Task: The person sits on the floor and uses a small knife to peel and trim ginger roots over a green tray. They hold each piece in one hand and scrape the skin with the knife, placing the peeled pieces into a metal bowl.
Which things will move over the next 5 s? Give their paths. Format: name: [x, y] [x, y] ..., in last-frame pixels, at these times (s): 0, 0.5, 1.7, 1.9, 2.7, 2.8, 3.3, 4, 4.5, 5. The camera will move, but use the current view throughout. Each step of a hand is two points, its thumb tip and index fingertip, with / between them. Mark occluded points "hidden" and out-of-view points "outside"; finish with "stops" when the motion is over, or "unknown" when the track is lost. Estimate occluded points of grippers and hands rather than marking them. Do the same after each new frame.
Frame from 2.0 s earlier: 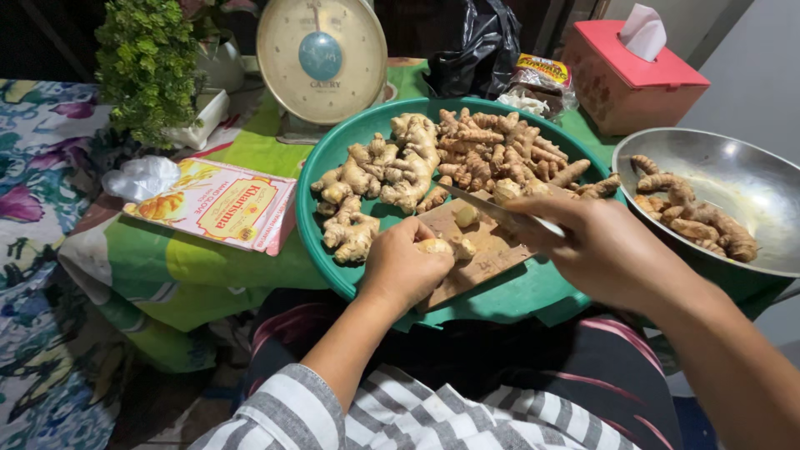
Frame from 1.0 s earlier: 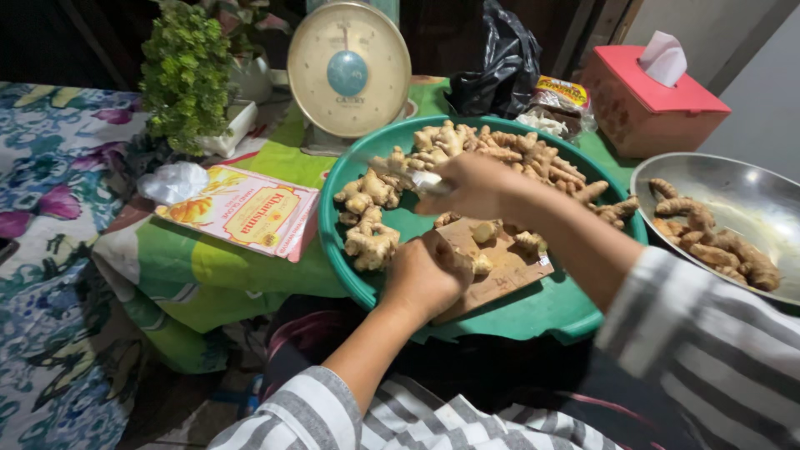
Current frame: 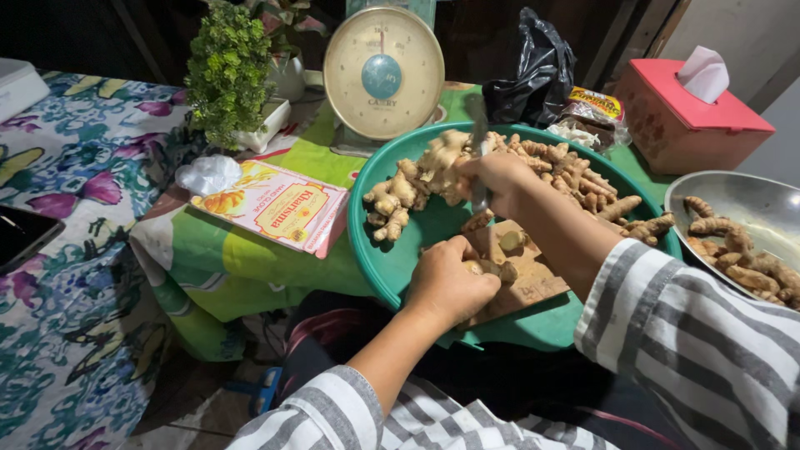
small steel knife: [480, 169] [561, 242] [544, 295] [541, 296] [519, 273] [519, 274] [518, 280] [527, 287] [571, 310] [524, 288]
pale partly peeled ginger root: [481, 269] [489, 274] [479, 269] [479, 270] [478, 271] [480, 270] [480, 272] [482, 271] [472, 264] [459, 256]
knobbly ginger cluster: [448, 165] [471, 161] stops
left hand: [488, 276]/[473, 262] [496, 279]/[478, 269] [486, 277]/[481, 258] [484, 279]/[480, 257] [482, 281]/[474, 263] [483, 278]/[477, 260] [485, 280]/[477, 267] [485, 284]/[474, 266] [471, 272]/[464, 255] [462, 258]/[449, 249]
right hand: [457, 166]/[456, 167] [559, 276]/[557, 284] [569, 331]/[544, 283] [574, 339]/[548, 296] [545, 307]/[515, 274] [541, 306]/[519, 276] [539, 315]/[521, 289] [548, 317]/[523, 287] [600, 328]/[578, 307] [546, 323]/[531, 288]

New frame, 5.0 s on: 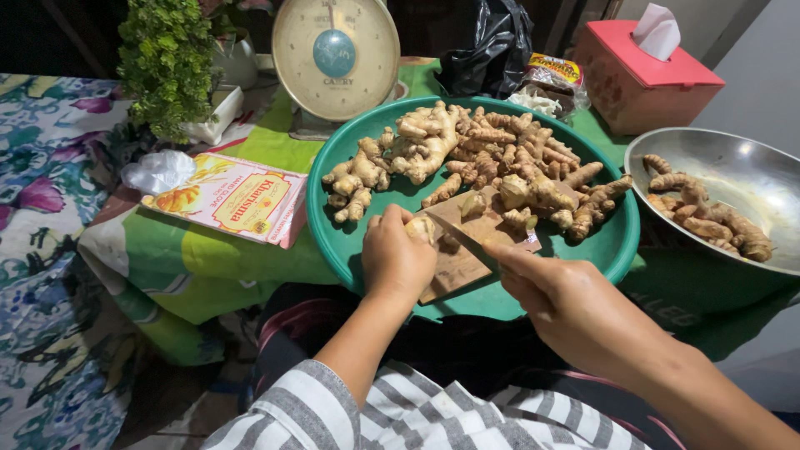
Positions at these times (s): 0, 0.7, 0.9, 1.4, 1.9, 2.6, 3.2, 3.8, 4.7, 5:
small steel knife: [482, 255] [461, 249] [460, 246] [431, 240] [453, 252] [474, 266] [473, 272] [448, 254] [471, 256] [451, 257]
right hand: [505, 287]/[489, 254] [483, 271]/[458, 244] [483, 271]/[456, 242] [440, 254]/[423, 238] [471, 272]/[448, 261] [522, 296]/[474, 264] [497, 298]/[474, 266] [469, 276]/[445, 258] [510, 303]/[467, 249] [461, 278]/[443, 254]

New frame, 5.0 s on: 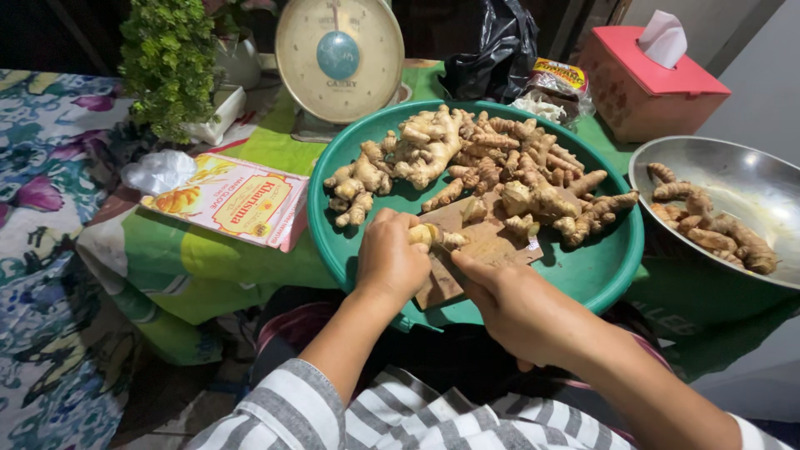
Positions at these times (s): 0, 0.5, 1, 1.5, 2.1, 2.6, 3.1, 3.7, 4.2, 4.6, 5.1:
small steel knife: [455, 264] [461, 283] [491, 261] [466, 266] [475, 261] [467, 258] [450, 248] [438, 240] [462, 240] [475, 238] [446, 239]
pale partly peeled ginger root: [422, 235] [415, 234] [421, 238] [420, 238] [412, 233] [414, 240] [410, 234] [406, 228] [435, 229] [443, 230] [443, 230]
round ginger slice: hidden hidden hidden hidden [447, 228] [467, 222] stops
left hand: [422, 248]/[418, 228] [409, 235]/[405, 219] [417, 243]/[413, 222] [425, 249]/[420, 226] [421, 241]/[404, 219] [421, 233]/[405, 236] [419, 233]/[404, 236] [410, 234]/[396, 237] [463, 282]/[398, 208] [441, 307]/[405, 206] [417, 296]/[391, 205]
right hand: [465, 285]/[447, 261] [486, 313]/[459, 278] [519, 297]/[491, 253] [477, 287]/[450, 247] [512, 312]/[500, 284] [505, 299]/[462, 241] [484, 293]/[454, 240] [489, 301]/[445, 234] [498, 280]/[460, 228] [513, 284]/[478, 219] [483, 285]/[450, 233]

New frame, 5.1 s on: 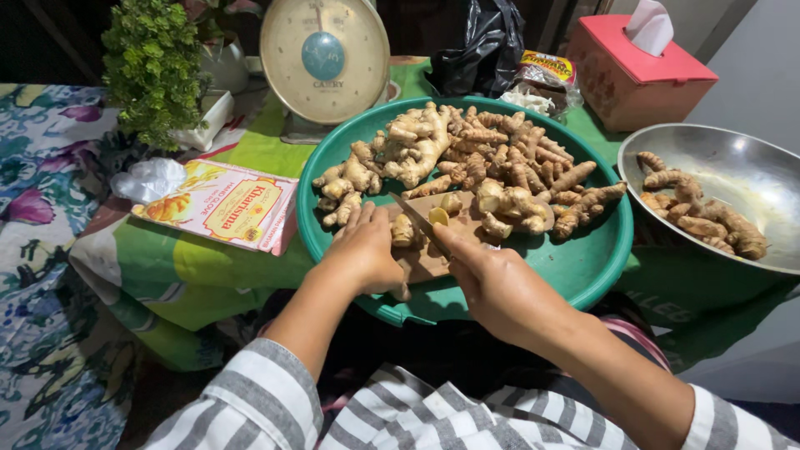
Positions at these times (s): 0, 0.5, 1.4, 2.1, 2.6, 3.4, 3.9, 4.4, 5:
small steel knife: [432, 235] [436, 235] [429, 262] [435, 271] [424, 262] [420, 236] [421, 236] [416, 231] [404, 232]
wooden cutting board: [465, 233] [447, 222] stops
pale partly peeled ginger root: [402, 230] [388, 222] [371, 210] [381, 219] [378, 218] [379, 219] [376, 217] [373, 211] [368, 208]
cut ginger chunk: [451, 204] [451, 204] [432, 211] hidden hidden hidden hidden hidden hidden
round ginger slice: [439, 217] [439, 217] [428, 224] [444, 289] stops
left hand: [408, 294]/[379, 203] [419, 234]/[402, 216] [404, 239]/[388, 213] [414, 245]/[401, 216] [398, 237]/[386, 206] [394, 237]/[384, 211] [396, 237]/[384, 212] [396, 234]/[385, 214] [390, 238]/[384, 217]
right hand: [471, 280]/[436, 229] [451, 256]/[458, 252] [433, 260]/[425, 198] [483, 269]/[469, 261] [419, 294]/[422, 240] [433, 257]/[433, 248] [447, 272]/[457, 252] [455, 274]/[465, 253] [413, 245]/[413, 235]

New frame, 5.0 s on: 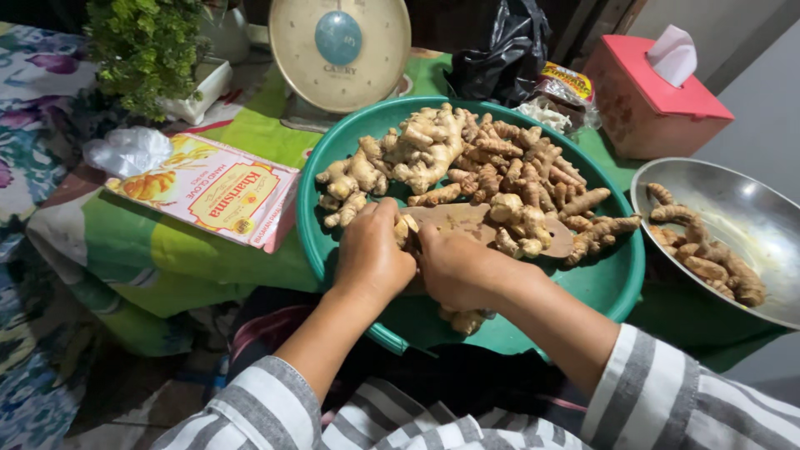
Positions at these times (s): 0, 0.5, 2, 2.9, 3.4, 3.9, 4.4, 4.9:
small steel knife: [416, 244] [415, 241] [416, 248] [479, 286] [501, 274] [525, 311] [529, 260] [488, 280]
pale partly peeled ginger root: [402, 230] [398, 224] [401, 229] [403, 227] [413, 252] [423, 270] [426, 246] [419, 237]
thick yellow ginger slice: hidden hidden [413, 227] [420, 230] [439, 257] [471, 315] stops
left hand: [398, 248]/[394, 224] [408, 229]/[394, 220] [409, 233]/[392, 225] [404, 229]/[398, 215] [417, 248]/[430, 242] [426, 255]/[437, 258] [426, 241]/[413, 241] [430, 250]/[410, 223]
right hand: [425, 260]/[425, 247] [422, 260]/[428, 251] [437, 277]/[439, 271] [478, 304]/[514, 330] [496, 288]/[514, 307] [539, 335]/[530, 310] [541, 296]/[533, 273] [486, 306]/[490, 277]

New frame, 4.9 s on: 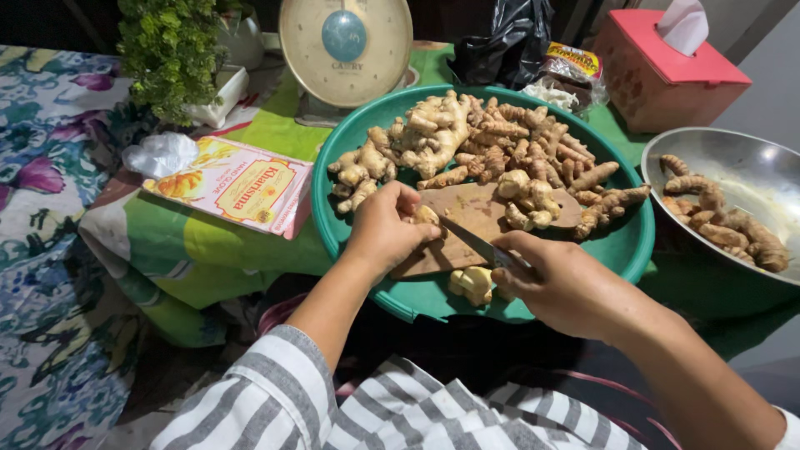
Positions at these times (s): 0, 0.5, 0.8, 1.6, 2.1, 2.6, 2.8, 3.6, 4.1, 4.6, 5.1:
small steel knife: [492, 254] [477, 239] [465, 242] [453, 244] [441, 233] [424, 222] [424, 225] [453, 242] [450, 245] [470, 246] [518, 266]
pale partly peeled ginger root: [426, 219] [419, 213] [416, 218] [415, 220] [413, 217] [409, 211] [410, 211] [421, 221] [422, 224] [429, 220] [473, 225]
left hand: [437, 231]/[417, 206] [422, 217]/[409, 208] [422, 220]/[409, 212] [419, 221]/[406, 216] [414, 220]/[405, 218] [413, 215]/[398, 212] [411, 216]/[398, 210] [401, 229]/[409, 224] [404, 239]/[407, 225] [446, 234]/[420, 213] [476, 242]/[465, 213]
right hand: [490, 277]/[494, 251] [478, 257]/[480, 244] [473, 261]/[472, 243] [465, 274]/[479, 265] [452, 276]/[464, 252] [442, 238]/[448, 250] [431, 237]/[434, 235] [465, 235]/[466, 270] [464, 265]/[473, 260] [458, 259]/[463, 241] [517, 275]/[491, 240]

